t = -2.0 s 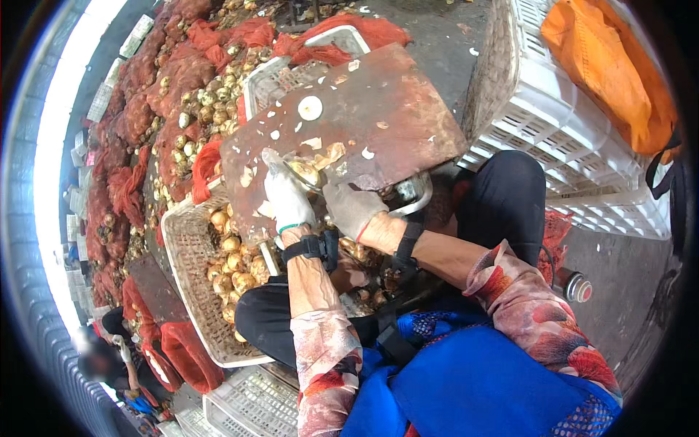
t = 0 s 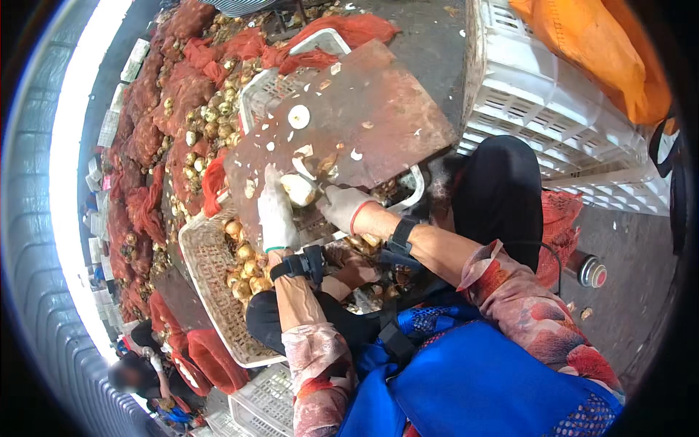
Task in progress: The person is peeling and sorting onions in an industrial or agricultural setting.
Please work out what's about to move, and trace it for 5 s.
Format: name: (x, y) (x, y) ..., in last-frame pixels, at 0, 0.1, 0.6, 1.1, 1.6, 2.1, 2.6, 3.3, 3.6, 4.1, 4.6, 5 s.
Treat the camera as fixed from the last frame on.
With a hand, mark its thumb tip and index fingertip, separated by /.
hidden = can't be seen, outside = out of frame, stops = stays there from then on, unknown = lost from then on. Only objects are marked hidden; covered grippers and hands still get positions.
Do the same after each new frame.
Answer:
dark curved knife: (312, 184) (309, 182) (308, 181) (327, 191) (306, 166) (291, 162) (299, 165) (287, 177) (284, 173) (291, 158) (298, 144) (280, 179)
large onion with white flesh: (297, 189) (302, 189) (299, 192) (294, 195) (295, 193) (295, 192) (295, 194) (280, 192) (282, 189) (284, 187) (285, 204) (284, 203)
left hand: (274, 176)/(279, 169) (277, 167)/(288, 166) (274, 168)/(292, 171) (264, 174)/(288, 171) (264, 180)/(279, 174) (277, 175)/(289, 175) (272, 180)/(273, 171) (254, 175)/(283, 182) (255, 173)/(284, 185) (265, 174)/(288, 184) (265, 204)/(275, 197) (270, 204)/(279, 192)
right hand: (321, 211)/(331, 204) (327, 211)/(337, 204) (323, 208)/(328, 202) (336, 217)/(342, 210) (312, 192)/(320, 177) (310, 192)/(314, 177) (315, 188)/(321, 178) (296, 191)/(307, 185) (298, 189)/(308, 183) (303, 184)/(303, 175) (302, 170)/(308, 165) (295, 204)/(305, 180)

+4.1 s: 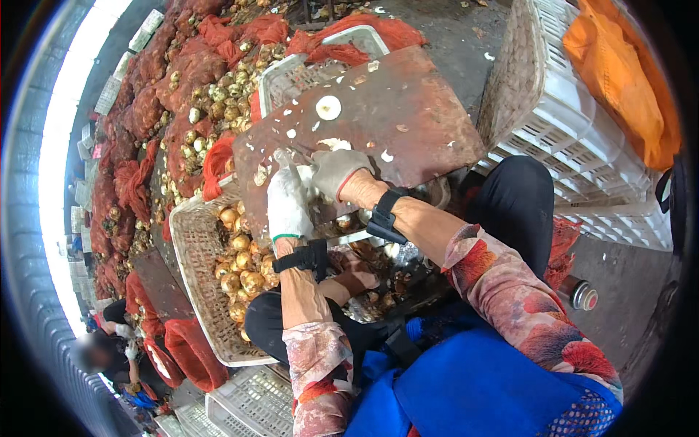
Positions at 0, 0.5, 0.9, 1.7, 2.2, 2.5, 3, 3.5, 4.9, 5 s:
dark curved knife: (313, 148) (322, 135) (300, 168) (307, 158) (329, 170) (318, 188) (339, 164) (322, 166) hidden hidden
large onion with white flesh: (305, 177) (299, 195) (301, 195) (310, 186) (313, 182) (312, 183) (314, 181) (312, 182) (320, 177) (324, 181)
left hand: (286, 159)/(308, 174) (279, 193)/(289, 186) (286, 193)/(296, 182) (290, 173)/(298, 167) (280, 166)/(300, 161) (278, 164)/(306, 162) (285, 160)/(305, 156) (293, 162)/(302, 163) (310, 166)/(311, 169) (307, 164)/(313, 166)
right hand: (323, 177)/(323, 168) (323, 162)/(328, 158) (314, 196)/(324, 173) (327, 178)/(329, 155) (340, 184)/(345, 172) (356, 203)/(350, 190) (354, 189)/(359, 177) (329, 186)/(332, 180) (338, 182)/(340, 178) (340, 178)/(342, 175)

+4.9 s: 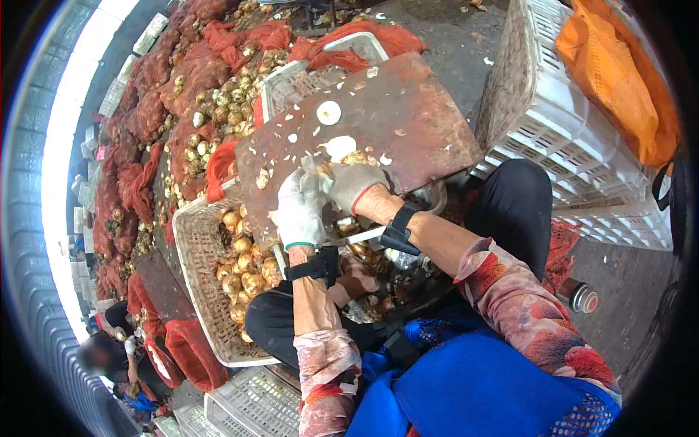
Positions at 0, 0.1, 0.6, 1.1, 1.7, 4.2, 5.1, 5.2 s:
dark curved knife: hidden hidden (328, 141) (318, 173) (227, 155) (347, 247) (352, 181) (352, 185)
large onion with white flesh: (321, 180) (324, 184) (317, 199) (313, 201) (149, 236) (318, 262) (315, 270) (307, 273)
left hand: (311, 170)/(312, 173) (309, 168)/(314, 169) (311, 198)/(307, 182) (299, 201)/(304, 183) (105, 260)/(128, 205) (267, 277)/(316, 231) (271, 269)/(301, 231) (273, 282)/(298, 235)
right hand: (338, 185)/(341, 182) (341, 181)/(343, 179) (341, 167)/(344, 150) (329, 196)/(331, 186) (250, 198)/(258, 186) (381, 255)/(376, 234) (392, 198)/(392, 182) (395, 208)/(397, 192)

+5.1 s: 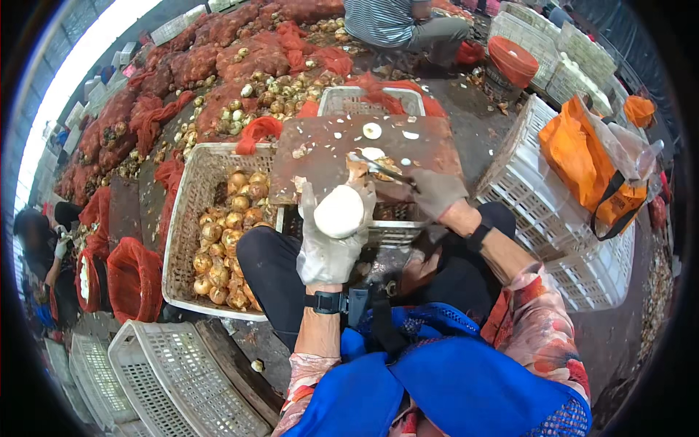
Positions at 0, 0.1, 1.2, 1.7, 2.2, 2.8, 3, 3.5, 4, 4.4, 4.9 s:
dark curved knife: (383, 170) (385, 171) (374, 195) (385, 176) (384, 186) (376, 185) (377, 185) (371, 183) (381, 186) (382, 184) (381, 196)
large onion with white flesh: (340, 211) (339, 205) (347, 208) (276, 204) hidden hidden hidden hidden hidden hidden hidden
left hand: (310, 192)/(342, 180) (315, 197)/(342, 179) (374, 214)/(313, 179) (275, 210)/(269, 197) (126, 246)/(144, 236) (223, 266)/(218, 269) (221, 250)/(225, 264) (205, 274)/(212, 281) (268, 290)/(256, 283) (201, 257)/(193, 259) (257, 264)/(256, 268)
right hand: (406, 192)/(408, 183) (408, 196)/(411, 188) (400, 208)/(388, 191) (400, 190)/(399, 174) (393, 204)/(397, 187) (388, 203)/(390, 186) (391, 204)/(388, 185) (383, 203)/(385, 184) (392, 207)/(395, 189) (393, 207)/(395, 189) (389, 215)/(393, 199)

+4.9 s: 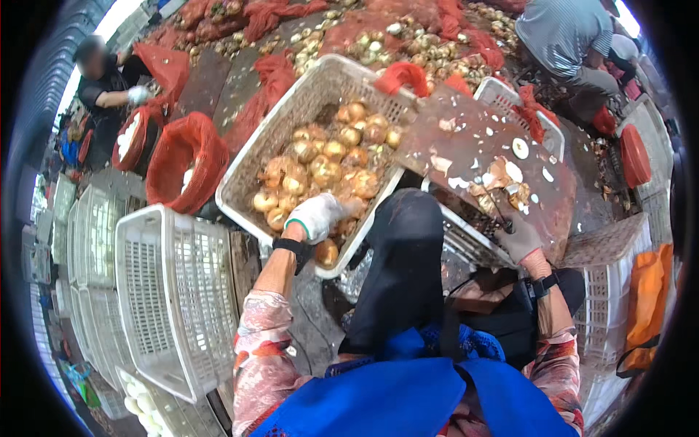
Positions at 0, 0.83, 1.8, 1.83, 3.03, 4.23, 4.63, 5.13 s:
dark curved knife: (498, 211) (485, 164) (490, 168) stops
pale yellow unpeeled onion: hidden hidden hidden hidden hidden (352, 149) (337, 148) (337, 148)
left hand: (346, 208)/(340, 211) (389, 124)/(374, 138) (387, 122)/(377, 126) (386, 122)/(376, 125) (376, 114)/(367, 121) (380, 118)/(371, 132) (393, 148)/(387, 148) (395, 152)/(391, 151)
right hand: (497, 233)/(505, 219) (483, 189)/(493, 192) stops

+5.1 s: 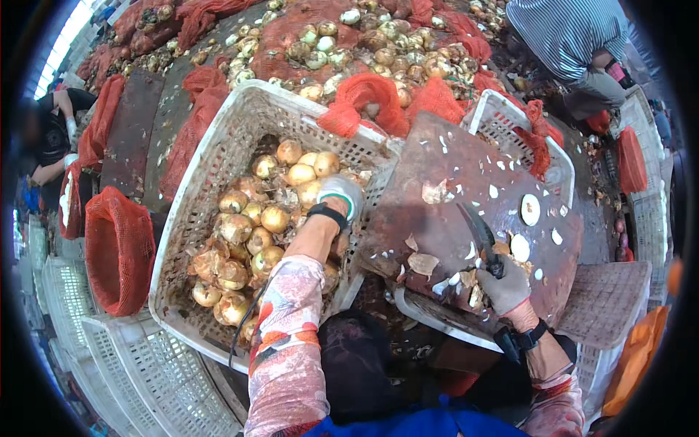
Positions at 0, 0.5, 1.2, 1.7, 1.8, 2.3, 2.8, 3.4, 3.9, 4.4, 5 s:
dark curved knife: (482, 236) (476, 235) (520, 174) (413, 225) (419, 214) (487, 202) (482, 259) (477, 281) (481, 281) (484, 282) (478, 281)
golden-skinned onion: hidden (342, 245) (309, 247) (309, 247) (309, 247) (307, 230) (493, 287) (522, 297) (514, 288) (519, 292) (499, 285)
left hand: (354, 196)/(349, 193) (336, 227)/(331, 224) (284, 243)/(276, 233) (253, 219)/(252, 226) (264, 206)/(256, 209) (318, 220)/(308, 201) (437, 270)/(432, 213) (483, 242)/(477, 226) (487, 225)/(473, 220) (491, 228)/(482, 228) (469, 225)/(471, 217)
right hand: (477, 272)/(488, 266) (474, 271)/(482, 265) (517, 220)/(515, 211) (444, 260)/(437, 249) (439, 250)/(435, 238) (478, 240)/(476, 233) (489, 298)/(475, 283) (465, 325)/(466, 310) (480, 315)/(479, 308) (485, 316)/(488, 310) (483, 314)/(482, 306)

